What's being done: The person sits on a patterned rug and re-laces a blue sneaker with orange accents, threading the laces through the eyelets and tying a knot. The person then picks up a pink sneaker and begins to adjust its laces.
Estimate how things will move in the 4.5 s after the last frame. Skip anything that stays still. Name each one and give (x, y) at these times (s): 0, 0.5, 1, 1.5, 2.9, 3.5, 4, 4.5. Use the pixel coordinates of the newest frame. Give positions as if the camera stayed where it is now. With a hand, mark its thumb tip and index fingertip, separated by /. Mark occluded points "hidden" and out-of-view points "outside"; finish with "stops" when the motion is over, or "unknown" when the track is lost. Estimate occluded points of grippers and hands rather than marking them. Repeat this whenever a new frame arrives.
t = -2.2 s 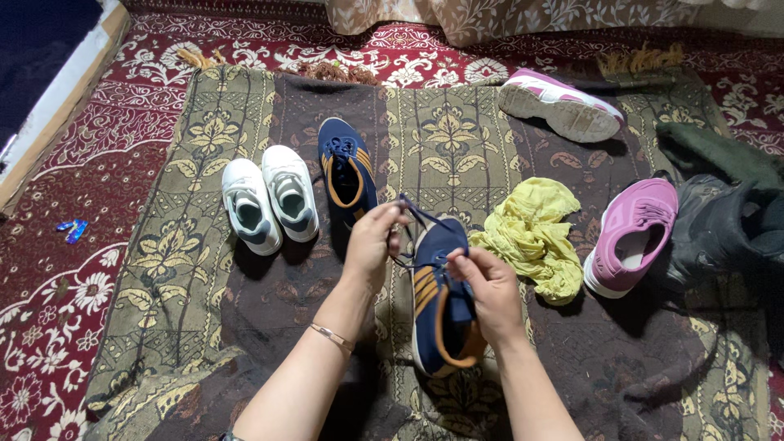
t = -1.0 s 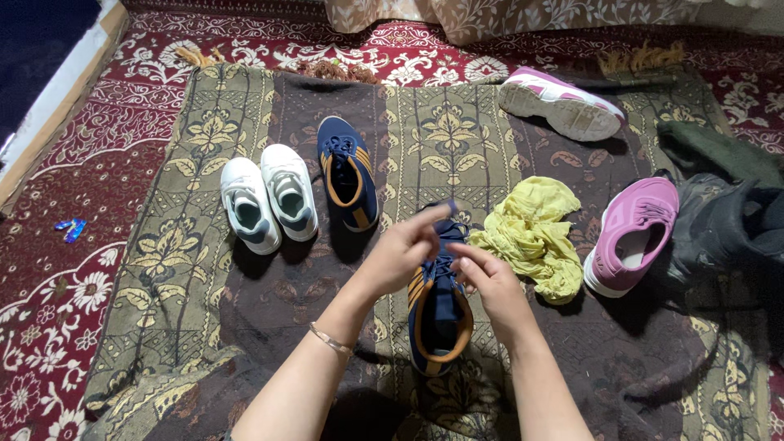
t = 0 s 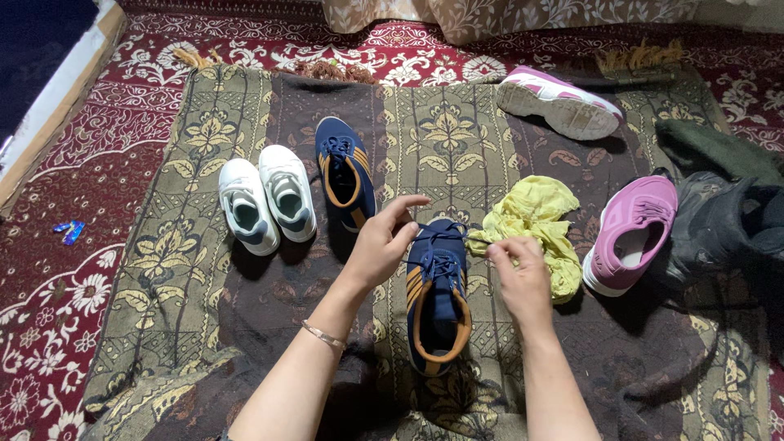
navy shoelace: (442, 254) (448, 251) (443, 259) (440, 256) (446, 264) (453, 273) (453, 273) (436, 271)
left hand: (414, 226)/(423, 198) (437, 269)/(421, 269) (376, 196)/(381, 200) (406, 252)/(404, 251) (443, 270)/(442, 264) (448, 279)/(446, 275) (446, 279)/(442, 276) (427, 288)/(423, 282)
right hand: (492, 247)/(488, 254) (486, 247)/(473, 254) (545, 243)/(534, 246) (481, 256)/(465, 264) (451, 297)/(464, 276) (466, 283)/(462, 279) (463, 280)/(456, 280) (438, 299)/(448, 294)

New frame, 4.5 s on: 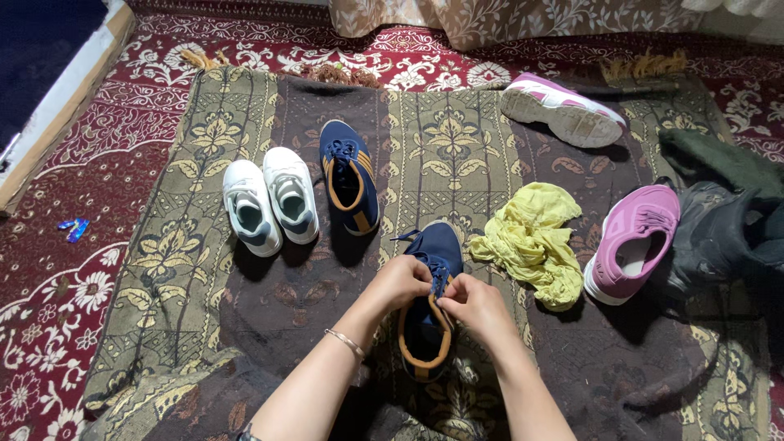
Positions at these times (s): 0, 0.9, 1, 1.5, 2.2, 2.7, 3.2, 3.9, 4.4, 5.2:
navy sneaker with orange stripes: (430, 299) (431, 301) (431, 300) (434, 299) (433, 303) (435, 300) (433, 296) (439, 284) (430, 285) (429, 288)
navy shoelace: (439, 274) (437, 267) (438, 267) (464, 266) (484, 279) (482, 276) (459, 273) (443, 261) (457, 264) (447, 262)
left hand: (429, 291)/(425, 285) (441, 285)/(432, 293) (445, 290)/(435, 293) (458, 282)/(456, 270) (471, 292)/(483, 255) (455, 287)/(458, 278) (429, 295)/(426, 255) (410, 282)/(399, 241) (403, 286)/(405, 243) (422, 269)/(421, 256)
right hand: (440, 303)/(450, 297) (446, 281)/(449, 279) (449, 277)/(451, 278) (540, 244)/(533, 240) (477, 281)/(467, 283) (579, 249)/(560, 250) (624, 251)/(607, 250) (465, 296)/(479, 299) (596, 242)/(583, 266) (474, 260)/(467, 254)

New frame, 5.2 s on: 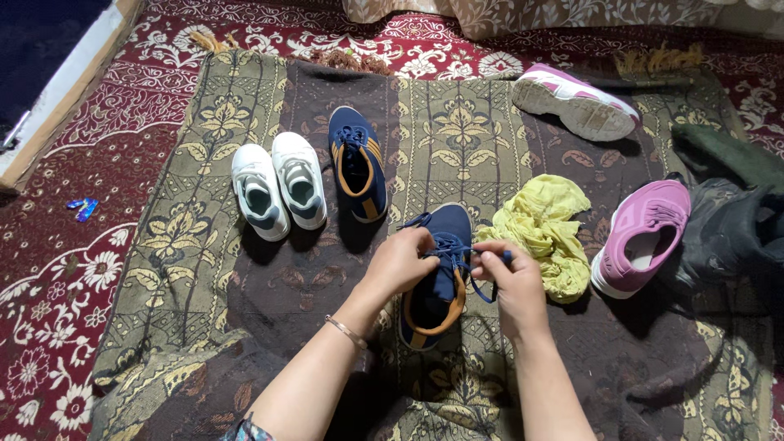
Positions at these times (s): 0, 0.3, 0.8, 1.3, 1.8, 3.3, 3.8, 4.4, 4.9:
left hand: (431, 259)/(429, 247) (450, 268)/(457, 257) (428, 227)/(429, 224) (421, 250)/(429, 235) (411, 216)/(406, 223) (454, 262)/(456, 243) (448, 281)/(421, 269) (429, 271)/(431, 266) (435, 270)/(433, 266)
right hand: (483, 251)/(476, 245) (478, 255)/(473, 248) (515, 245)/(513, 236) (488, 254)/(474, 247) (469, 280)/(477, 273) (487, 252)/(475, 245) (486, 256)/(470, 266) (460, 264)/(462, 260) (451, 273)/(456, 270)

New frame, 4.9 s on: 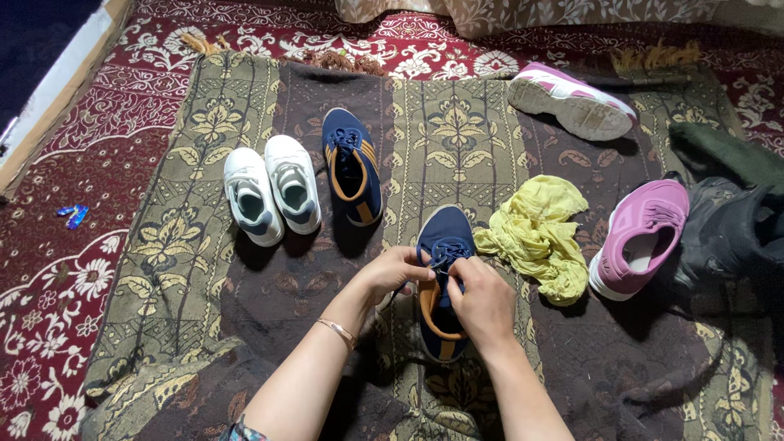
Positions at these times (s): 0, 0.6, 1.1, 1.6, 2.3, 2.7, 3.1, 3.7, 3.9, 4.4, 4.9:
left hand: (432, 274)/(431, 269) (433, 268)/(430, 269) (425, 246)/(428, 251) (422, 256)/(423, 261) (440, 269)/(442, 262) (438, 272)/(438, 270) (439, 261)/(438, 261) (456, 253)/(460, 250) (443, 272)/(451, 263) (434, 238)/(440, 246) (400, 216)/(410, 225)
right hand: (448, 277)/(454, 274) (447, 277)/(451, 270) (452, 281)/(469, 282) (468, 287)/(468, 271) (473, 260)/(468, 259) (470, 268)/(470, 259) (466, 274)/(465, 263) (444, 270)/(452, 271) (463, 262)/(455, 255) (463, 285)/(474, 254) (476, 291)/(478, 271)

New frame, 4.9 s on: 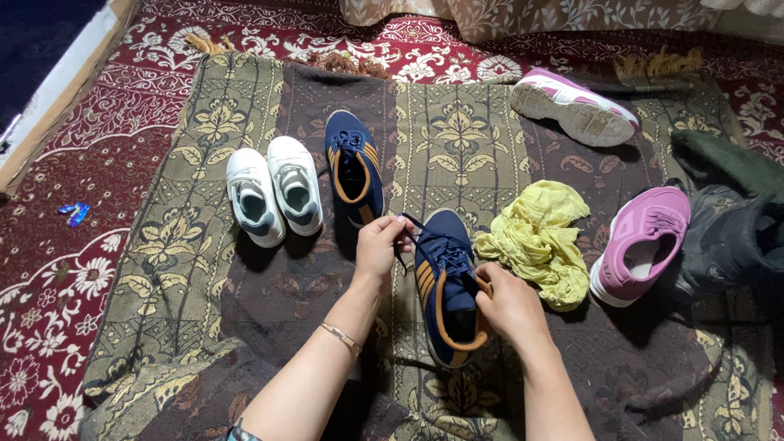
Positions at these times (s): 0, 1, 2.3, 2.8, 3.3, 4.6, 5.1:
navy shoelace: (437, 250) (453, 261) (452, 253) (466, 264) (457, 263) (453, 260) (488, 268)
left hand: (404, 217)/(413, 226) (369, 191)/(375, 181) (441, 222)/(453, 209) (474, 256)/(484, 231) (453, 250)/(449, 249) (461, 282)/(455, 277) (480, 288)/(479, 278)
right hand: (478, 293)/(481, 273) (583, 252)/(549, 253) (475, 259)/(466, 252) (481, 260)/(476, 244) (476, 283)/(480, 274) (468, 276)/(464, 274) (540, 254)/(540, 248)

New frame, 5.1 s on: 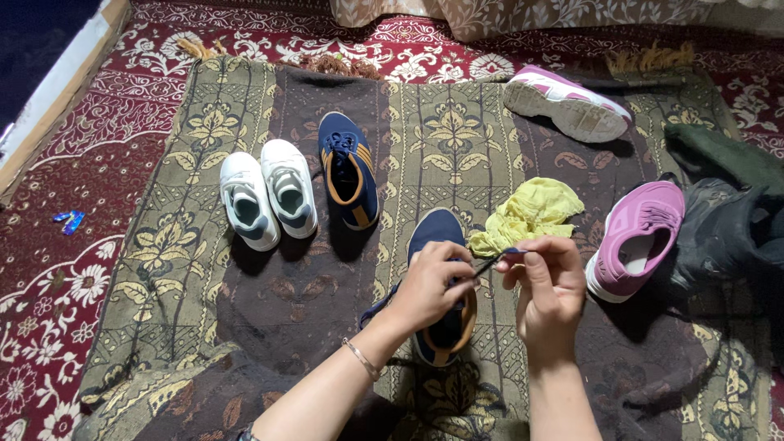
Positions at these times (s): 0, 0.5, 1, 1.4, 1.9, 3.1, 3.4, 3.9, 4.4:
navy shoelace: (480, 267) (476, 241) (462, 260) (467, 271) (467, 277) (453, 270) (445, 267) (466, 285) (456, 268)
left hand: (473, 286)/(472, 277) (470, 271)/(467, 228) (423, 294)/(412, 275) (420, 292)/(413, 261) (418, 294)/(409, 264) (418, 275)/(423, 276) (420, 279)/(422, 278) (459, 292)/(472, 262) (454, 265)/(443, 279)
right hand: (532, 252)/(531, 245) (489, 258)/(477, 258) (550, 252)/(541, 249) (617, 259)/(601, 263) (637, 256)/(626, 263) (510, 258)/(505, 239) (473, 283)/(472, 288) (478, 270)/(472, 270) (465, 270)/(461, 265)

